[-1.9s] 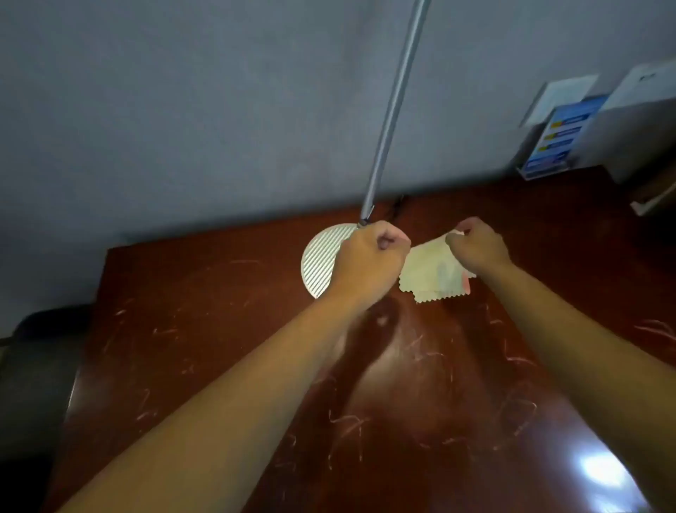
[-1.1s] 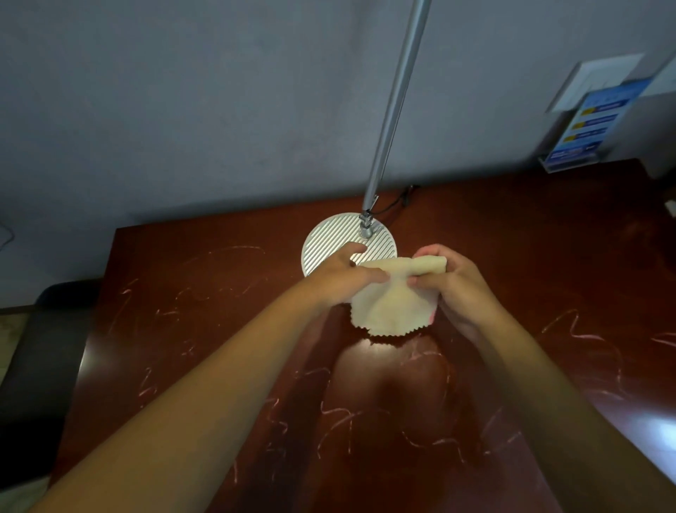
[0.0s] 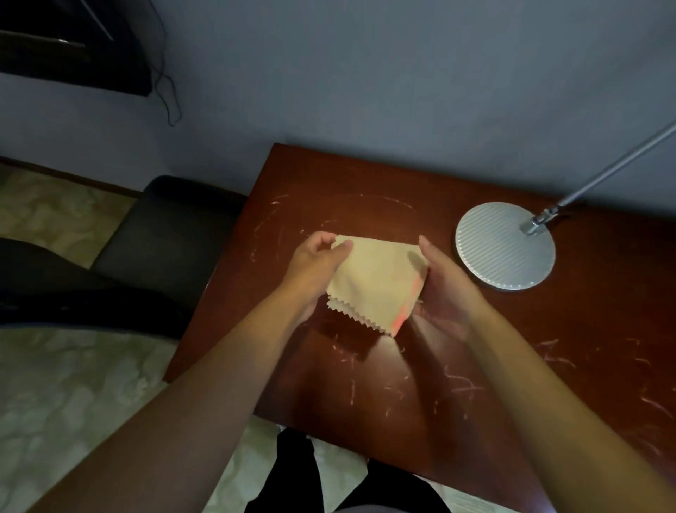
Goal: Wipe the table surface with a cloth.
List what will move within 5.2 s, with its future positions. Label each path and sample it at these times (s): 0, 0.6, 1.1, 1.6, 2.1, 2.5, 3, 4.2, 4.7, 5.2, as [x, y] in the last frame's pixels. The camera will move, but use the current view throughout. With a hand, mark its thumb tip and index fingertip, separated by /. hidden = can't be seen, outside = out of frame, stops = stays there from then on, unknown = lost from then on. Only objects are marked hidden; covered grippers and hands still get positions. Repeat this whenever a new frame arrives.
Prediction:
yellow cloth with zigzag edges and pink stain: [377, 281] [272, 200] [263, 263] [277, 225] [262, 265] [299, 174] [284, 264] [272, 294] [272, 242] [256, 310]
left hand: [352, 241]/[347, 245] [230, 238]/[232, 234] [231, 243]/[229, 243] [235, 230]/[234, 235] [236, 233]/[233, 235] [238, 237]/[236, 238] [240, 232]/[234, 233] [244, 236]/[234, 233] [237, 234]/[234, 232] [207, 292]/[203, 286]
right hand: [408, 246]/[386, 258] [267, 219]/[272, 188] [244, 260]/[256, 243] [261, 224]/[270, 207] [242, 270]/[248, 248] [283, 173]/[292, 156] [266, 266]/[273, 247] [248, 299]/[259, 274] [251, 241]/[262, 220] [232, 312]/[244, 286]

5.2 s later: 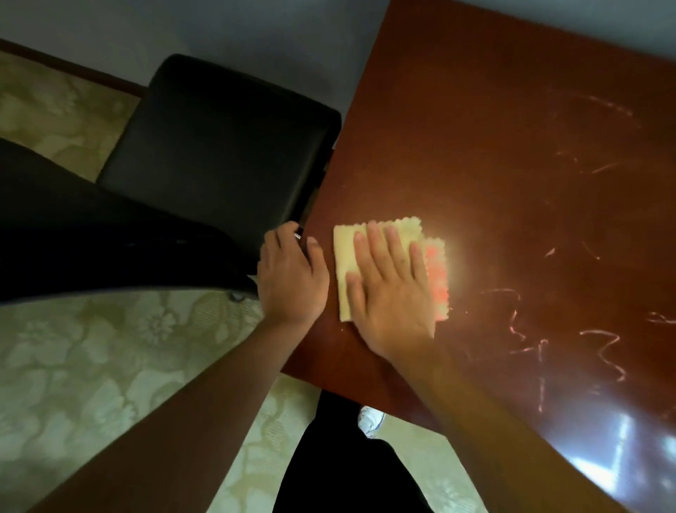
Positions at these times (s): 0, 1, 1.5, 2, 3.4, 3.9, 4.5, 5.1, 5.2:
yellow cloth with zigzag edges and pink stain: [390, 272] [373, 315] [517, 297] [537, 277] [582, 367] [542, 383] [557, 300] [543, 259] [559, 271]
left hand: [309, 238]/[296, 228] [310, 264]/[289, 250] [391, 265]/[387, 234] [403, 265]/[392, 233] [461, 310]/[473, 273] [499, 310]/[508, 276] [499, 306]/[510, 276] [509, 295]/[496, 282] [508, 292]/[499, 276]
right hand: [355, 272]/[365, 232] [335, 319]/[346, 275] [486, 284]/[513, 251] [506, 266]/[528, 233] [552, 352]/[568, 316] [498, 367]/[513, 330] [518, 291]/[531, 257] [510, 255]/[514, 226] [534, 266]/[537, 236]

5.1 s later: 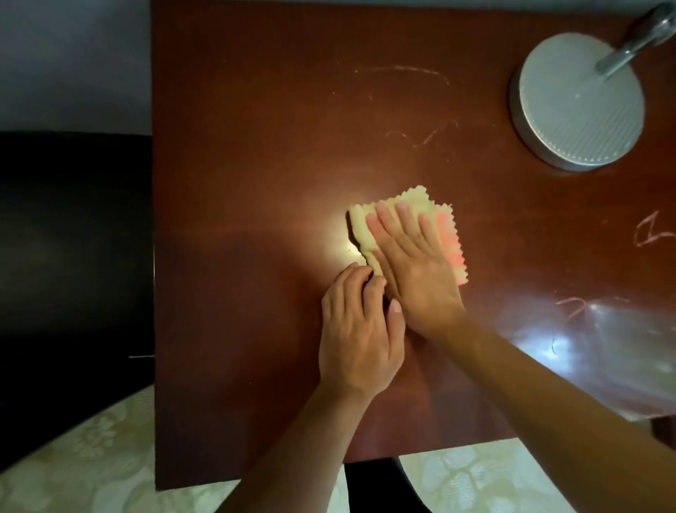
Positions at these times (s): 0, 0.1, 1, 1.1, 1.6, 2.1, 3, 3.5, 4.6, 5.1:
yellow cloth with zigzag edges and pink stain: [409, 243] [426, 250] [480, 116] [471, 75] [425, 120] [345, 91] [276, 146] [199, 16] [394, 187] [373, 270]
left hand: [387, 296]/[377, 282] [387, 293]/[377, 275] [353, 197]/[351, 184] [354, 192]/[353, 178] [306, 132]/[293, 120] [294, 131]/[285, 129] [188, 129]/[184, 125] [192, 132]/[172, 127] [310, 246]/[323, 247] [281, 365]/[290, 357]
right hand: [379, 252]/[374, 218] [403, 254]/[398, 221] [464, 109]/[461, 86] [451, 61]/[447, 40] [404, 127]/[387, 104] [321, 97]/[303, 78] [249, 161]/[224, 149] [161, 1]/outside [410, 174]/[389, 168] [355, 276]/[339, 253]

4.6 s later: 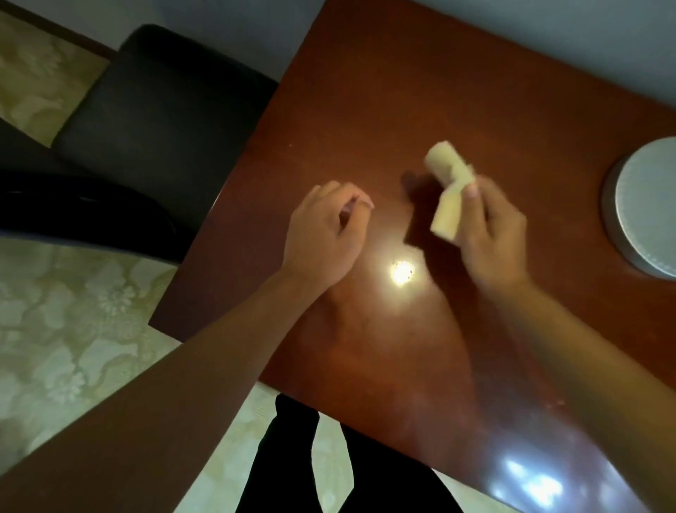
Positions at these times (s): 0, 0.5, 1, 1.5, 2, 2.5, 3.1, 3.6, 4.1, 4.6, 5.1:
yellow cloth with zigzag edges and pink stain: [455, 194] [400, 255] [159, 294] [281, 316] [513, 400] [616, 381] [592, 340] outside outside outside outside
left hand: [359, 200]/[368, 210] [286, 279]/[296, 281] [11, 365]/[39, 354] [217, 342]/[226, 334] [461, 373]/[467, 366] [523, 374]/[510, 372] [524, 375]/[510, 369] [590, 383]/[590, 373] [652, 407]/[637, 402] [652, 409]/[631, 398] [659, 409]/[632, 397]
right hand: [473, 186]/[459, 178] [382, 250]/[379, 228] [182, 283]/[168, 278] [252, 332]/[259, 294] [485, 399]/[501, 362] [582, 376]/[601, 338] [555, 338]/[573, 301] outside outside outside [672, 504]/outside

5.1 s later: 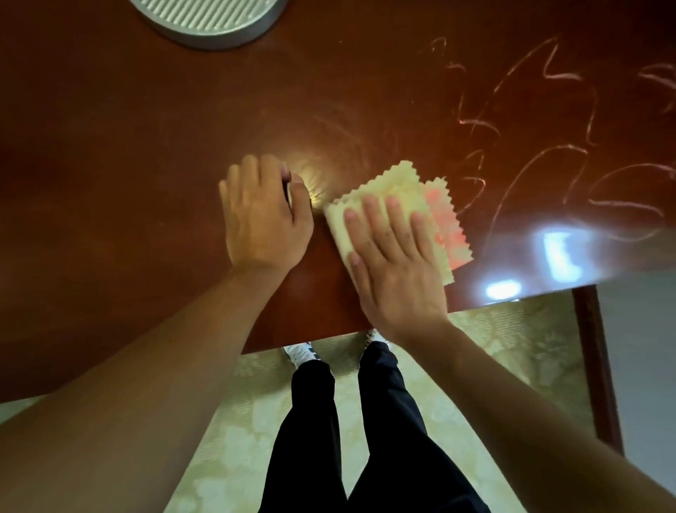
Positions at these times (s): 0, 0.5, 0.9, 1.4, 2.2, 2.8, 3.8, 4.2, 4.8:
yellow cloth with zigzag edges and pink stain: [398, 228] [375, 211] [482, 187] [403, 171] [498, 35] [487, 6] [374, 89] [331, 94] [145, 214]
left hand: [291, 177]/[280, 182] [289, 178]/[281, 186] [288, 181]/[282, 189] [321, 171]/[316, 176] [406, 98]/[397, 110] [401, 101]/[397, 111] [358, 178]/[357, 195] [254, 229]/[253, 241] [77, 321]/[87, 335]
right hand: [357, 253]/[355, 210] [330, 228]/[333, 188] [438, 172]/[455, 132] [361, 190]/[355, 145] [455, 42]/outside [444, 15]/outside [343, 118]/[308, 94] [295, 111]/[283, 72] [127, 243]/[109, 222]

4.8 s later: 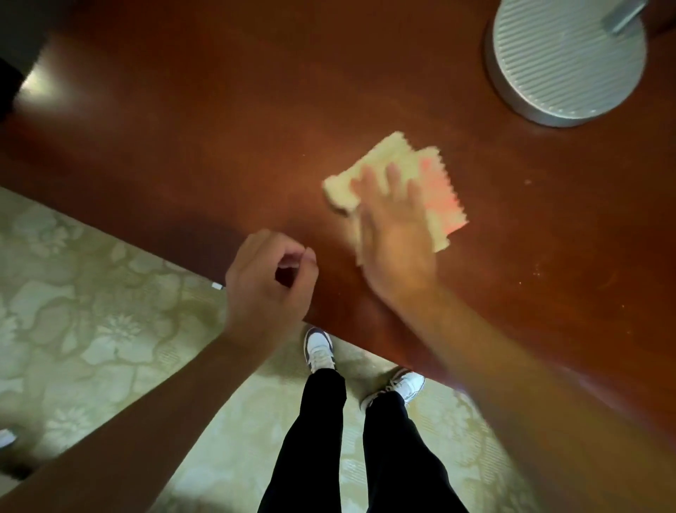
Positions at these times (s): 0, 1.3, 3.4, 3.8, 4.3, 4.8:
yellow cloth with zigzag edges and pink stain: [395, 200] [498, 193] [476, 190] [650, 303] outside outside
left hand: [303, 249]/[300, 264] [414, 225]/[404, 236] [426, 103]/[436, 111] [654, 253]/[647, 260] outside outside
right hand: [367, 213]/[356, 185] [463, 183]/[480, 148] [444, 199]/[457, 149] [605, 297]/[643, 266] outside outside

